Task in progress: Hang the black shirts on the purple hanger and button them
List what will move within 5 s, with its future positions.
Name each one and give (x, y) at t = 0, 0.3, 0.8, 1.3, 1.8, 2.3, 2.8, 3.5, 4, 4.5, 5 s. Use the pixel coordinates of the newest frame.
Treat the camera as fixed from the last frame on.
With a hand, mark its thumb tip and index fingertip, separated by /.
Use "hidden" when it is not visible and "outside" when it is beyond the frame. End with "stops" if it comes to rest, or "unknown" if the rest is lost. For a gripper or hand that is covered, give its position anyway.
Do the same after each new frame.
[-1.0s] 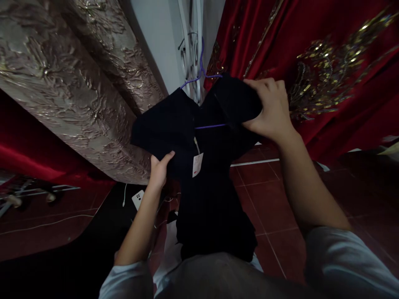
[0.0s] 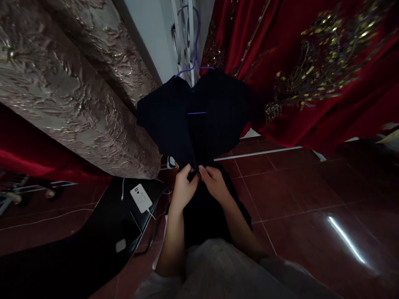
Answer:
black shirt: (201, 154) (200, 154) (196, 150) (195, 145) (199, 144) (200, 150) (201, 150) (201, 152) (199, 171) (204, 184) (200, 179)
pale lilac smartphone: (129, 225) (129, 225) (129, 225) (130, 219) (130, 217) (129, 214) stops
left hand: (198, 173)/(200, 170) (198, 170)/(199, 172) (186, 168)/(187, 167) (139, 220)/(130, 220) (135, 214)/(129, 212) (185, 125)/(189, 118) (198, 108)/(199, 106) (183, 75)/(177, 75) (165, 131)/(162, 135) (198, 129)/(204, 130) (164, 154)/(162, 151)
right hand: (199, 166)/(205, 180) (203, 167)/(203, 177) (205, 74)/(199, 102) (204, 104)/(201, 123) (207, 104)/(204, 124) (204, 109)/(202, 120) (198, 98)/(202, 110) (198, 114)/(203, 121) (204, 145)/(207, 151) (191, 139)/(193, 141) (195, 113)/(194, 111)

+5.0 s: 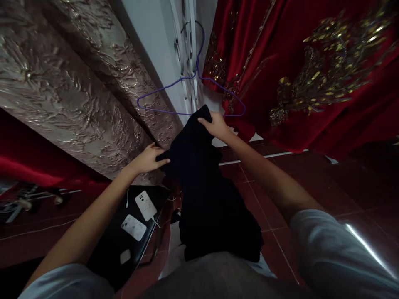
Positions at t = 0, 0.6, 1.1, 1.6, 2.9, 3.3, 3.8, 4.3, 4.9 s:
black shirt: (206, 187) (209, 177) (214, 163) (211, 161) (212, 198) (202, 186) (202, 162) (203, 165) (205, 157)
purple hanger: (196, 83) (196, 83) (196, 83) (198, 76) (158, 140) (150, 135) (181, 64) (185, 78) (185, 78)
left hand: (169, 161)/(167, 158) (161, 110)/(167, 101) (166, 96)/(163, 94) (165, 99)/(162, 100) (177, 161)/(165, 161) (139, 151)/(147, 144) (182, 147)/(186, 127) (193, 138)/(181, 120) (200, 165)/(198, 164)
right hand: (199, 120)/(198, 118) (219, 126)/(221, 127) (267, 84)/(262, 96) (278, 74)/(254, 91) (198, 166)/(193, 148) (220, 128)/(220, 133) (266, 78)/(251, 93) (262, 98)/(252, 106) (195, 167)/(198, 174)

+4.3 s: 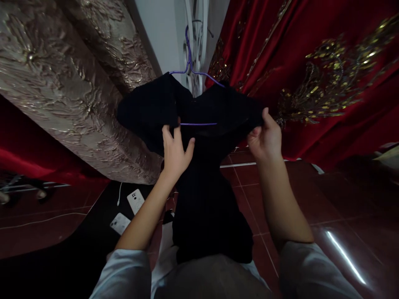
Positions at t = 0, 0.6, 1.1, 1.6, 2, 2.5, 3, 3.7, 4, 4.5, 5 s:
black shirt: (203, 166) (205, 158) (202, 161) (203, 159) (204, 167) (204, 164) (204, 167) (204, 199) (209, 197) (202, 192) (208, 188)
left hand: (194, 139)/(184, 120) (201, 165)/(199, 165) (190, 176)/(190, 163) (198, 170)/(198, 168) (196, 167)/(197, 168) (195, 131)/(190, 120) (131, 85)/(136, 92) (210, 143)/(212, 143) (203, 154)/(203, 161) (161, 162)/(160, 162) (165, 161)/(176, 154)
right hand: (264, 106)/(254, 113) (195, 168)/(196, 175) (198, 169)/(200, 180) (202, 169)/(201, 171) (199, 140)/(200, 148) (207, 99)/(210, 115) (196, 141)/(202, 148) (200, 163)/(206, 149) (206, 142)/(206, 148) (200, 124)/(197, 119) (222, 121)/(228, 130)

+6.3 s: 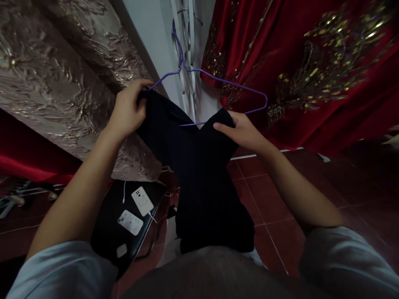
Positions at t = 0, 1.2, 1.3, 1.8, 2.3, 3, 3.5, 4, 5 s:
black shirt: (203, 173) (205, 158) (207, 154) (211, 194) (192, 201) (198, 157) (199, 161) (198, 155) (201, 153)
purple hanger: (185, 76) (186, 70) (180, 64) (154, 110) (179, 130) (218, 61) (192, 72) (196, 77) (196, 77)
left hand: (152, 105)/(155, 87) (156, 94)/(155, 100) (159, 89)/(156, 97) (166, 108)/(170, 114) (191, 128)/(201, 112) (167, 135)/(167, 123) (166, 142)/(159, 134) (173, 160)/(165, 152) (196, 165)/(198, 170)
right hand: (214, 126)/(217, 127) (265, 76)/(238, 82) (274, 60)/(241, 68) (215, 124)/(206, 120) (209, 139)/(209, 110) (237, 106)/(258, 73) (235, 121)/(243, 81) (198, 157)/(203, 158) (204, 159)/(204, 168)

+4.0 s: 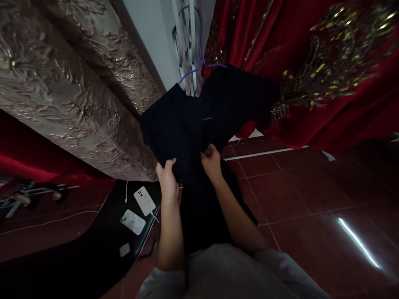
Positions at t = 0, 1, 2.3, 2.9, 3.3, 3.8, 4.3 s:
black shirt: (199, 154) (202, 152) (200, 153) (203, 156) (204, 162) (209, 174) (208, 192)
left hand: (174, 159)/(166, 151) (198, 165)/(200, 169) (198, 163)/(188, 161) (198, 101)/(196, 97) (137, 103)/(138, 108) (191, 135)/(191, 137) (209, 135)/(212, 145)
right hand: (199, 156)/(204, 157) (205, 158)/(206, 167) (206, 117)/(202, 131) (199, 86)/(199, 107) (189, 135)/(196, 143) (234, 150)/(234, 158) (202, 143)/(206, 149)

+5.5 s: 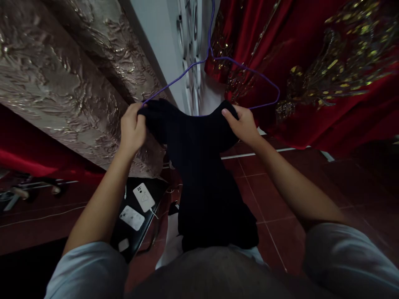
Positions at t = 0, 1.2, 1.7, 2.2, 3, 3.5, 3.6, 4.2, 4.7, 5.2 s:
black shirt: (203, 170) (208, 160) (211, 152) (210, 147) (199, 186) (196, 163) (200, 155) (204, 150) (202, 151) (201, 151)
purple hanger: (210, 66) (210, 66) (198, 56) (198, 61) (164, 132) (144, 102) (156, 73) (187, 65) stops
left hand: (144, 114)/(149, 108) (163, 95)/(166, 88) (161, 80)/(152, 72) (176, 77)/(171, 84) (164, 157)/(176, 144) (136, 116)/(125, 98) (129, 109)/(114, 87) (190, 142)/(188, 128) (188, 149)/(188, 147) (191, 161)/(182, 160)
right hand: (222, 112)/(229, 122) (266, 101)/(267, 103) unknown

